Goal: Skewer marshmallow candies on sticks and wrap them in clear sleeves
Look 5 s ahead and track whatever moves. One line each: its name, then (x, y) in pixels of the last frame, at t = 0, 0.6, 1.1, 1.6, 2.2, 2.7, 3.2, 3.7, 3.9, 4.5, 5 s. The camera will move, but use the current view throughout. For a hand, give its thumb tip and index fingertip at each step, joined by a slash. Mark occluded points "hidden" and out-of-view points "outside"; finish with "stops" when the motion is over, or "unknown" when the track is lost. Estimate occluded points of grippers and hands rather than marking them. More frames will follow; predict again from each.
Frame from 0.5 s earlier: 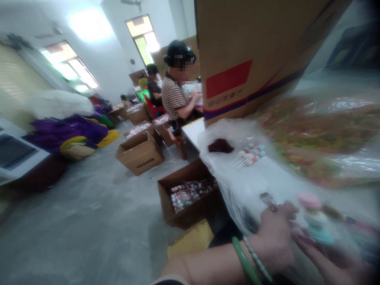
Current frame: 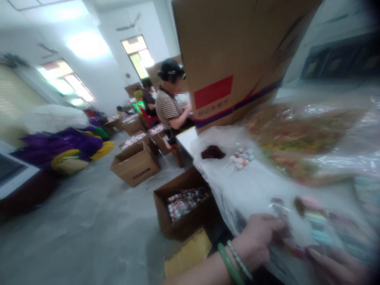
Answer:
marshmallow candy skewer: hidden (322, 215) (323, 211) (328, 214) (323, 213) (314, 217) (302, 219) (330, 212) (335, 216) (328, 210) (311, 204)
clear printed sleeve: (284, 226) (281, 207) (281, 208) (285, 209) (289, 218) (261, 197) (261, 196) (278, 206) (292, 219) (292, 222) (287, 216)
left hand: (288, 222)/(286, 225) (296, 219)/(290, 218) (298, 220)/(285, 215) (293, 213)/(284, 211) (291, 219)/(301, 225) (259, 194)/(264, 194) (256, 193)/(264, 190) (275, 206)/(280, 206) (294, 221)/(296, 223) (294, 217)/(292, 224) (292, 215)/(294, 218)

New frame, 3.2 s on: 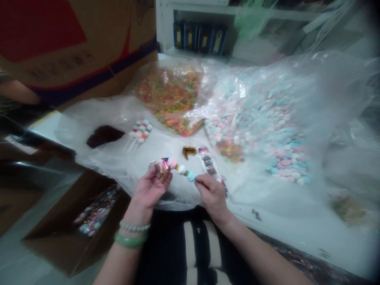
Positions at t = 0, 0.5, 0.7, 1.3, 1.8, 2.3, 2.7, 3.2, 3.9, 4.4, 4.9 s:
marshmallow candy skewer: (182, 170) (192, 156) (195, 158) (192, 155) (185, 156) (191, 153) (183, 168) (180, 174) (180, 176) (176, 180) (174, 181)
clear printed sleeve: (159, 167) (168, 170) (178, 175) (178, 176) (176, 173) (178, 173) (162, 165) (154, 167) (154, 171) stops
left hand: (155, 167)/(159, 162) (168, 170)/(171, 168) (180, 174)/(181, 175) (180, 171)/(180, 177) (179, 170)/(180, 171) (174, 170)/(177, 170) (158, 165)/(162, 161) (150, 164)/(155, 164) (155, 166)/(159, 167) (160, 167)/(162, 167) (166, 168)/(168, 168)
right hand: (198, 182)/(192, 183) (189, 174)/(191, 178) (190, 175)/(191, 176) (191, 175)/(194, 176) (186, 175)/(191, 173) (195, 168)/(197, 170) (198, 181)/(194, 182) (200, 183)/(193, 181) (196, 184)/(191, 186) (191, 191)/(188, 194) (192, 191)/(189, 196)

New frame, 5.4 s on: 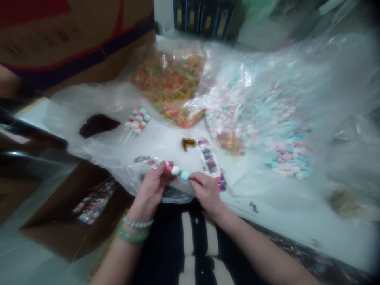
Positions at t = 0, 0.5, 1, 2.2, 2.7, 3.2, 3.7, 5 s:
clear printed sleeve: (154, 163) (156, 157) (151, 157) (155, 161) (155, 162) (157, 161) (161, 160) (168, 160)
left hand: (165, 161)/(169, 164) (166, 158)/(179, 164) (155, 149)/(169, 155) (161, 156)/(174, 160) (163, 155)/(173, 159) (168, 155)/(176, 163) (170, 155)/(176, 159) (177, 158)/(180, 161)

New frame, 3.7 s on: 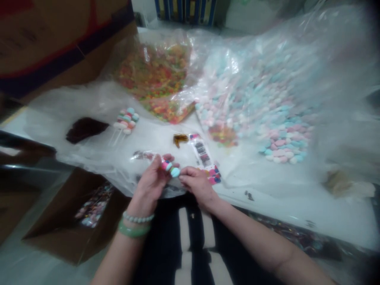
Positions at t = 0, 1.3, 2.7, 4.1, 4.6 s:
marshmallow candy skewer: (168, 167) (170, 167) (162, 162) (156, 161) (161, 162)
clear printed sleeve: (151, 159) (158, 159) (161, 161) (156, 161) (161, 162)
left hand: (160, 154)/(167, 157) (167, 156)/(171, 159) (165, 154)/(170, 156) (170, 167)/(175, 168) unknown
right hand: (180, 179)/(180, 180) (182, 176)/(179, 179) (183, 174)/(180, 178) (178, 181)/(168, 178) unknown

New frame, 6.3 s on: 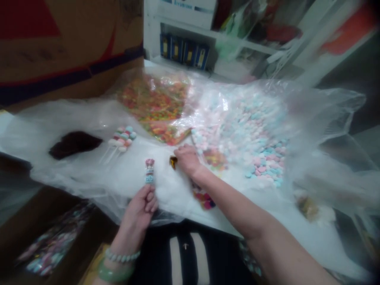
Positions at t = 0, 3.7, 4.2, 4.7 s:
marshmallow candy skewer: (149, 173) (182, 182) (153, 226) (126, 215)
clear printed sleeve: (149, 173) (182, 182) (153, 226) (126, 215)
gold twist tie: hidden (168, 188) (153, 199) (139, 208)
left hand: (152, 185)/(152, 190) (159, 186)/(162, 184) (155, 235)/(158, 222) (129, 219)/(130, 208)
right hand: (179, 156)/(177, 158) (174, 192)/(170, 199) unknown

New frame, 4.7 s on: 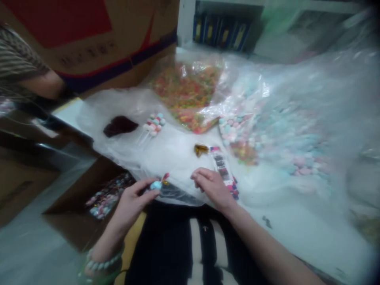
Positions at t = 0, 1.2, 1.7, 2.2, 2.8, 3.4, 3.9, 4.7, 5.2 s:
clear printed sleeve: hidden hidden (224, 164) (227, 165) (211, 160) (206, 167) (199, 163) (171, 158) (133, 139)
stack of printed sleeves: (223, 169) (223, 169) (224, 166) (228, 168) (225, 162) (228, 170) (220, 165) stops
right hand: (191, 174)/(193, 182) (191, 191)/(187, 194) (227, 171)/(228, 169) (237, 168)/(234, 172) (222, 173)/(221, 169) (233, 169)/(234, 163) (227, 172)/(227, 163) (182, 162)/(184, 167) (150, 144)/(149, 145)

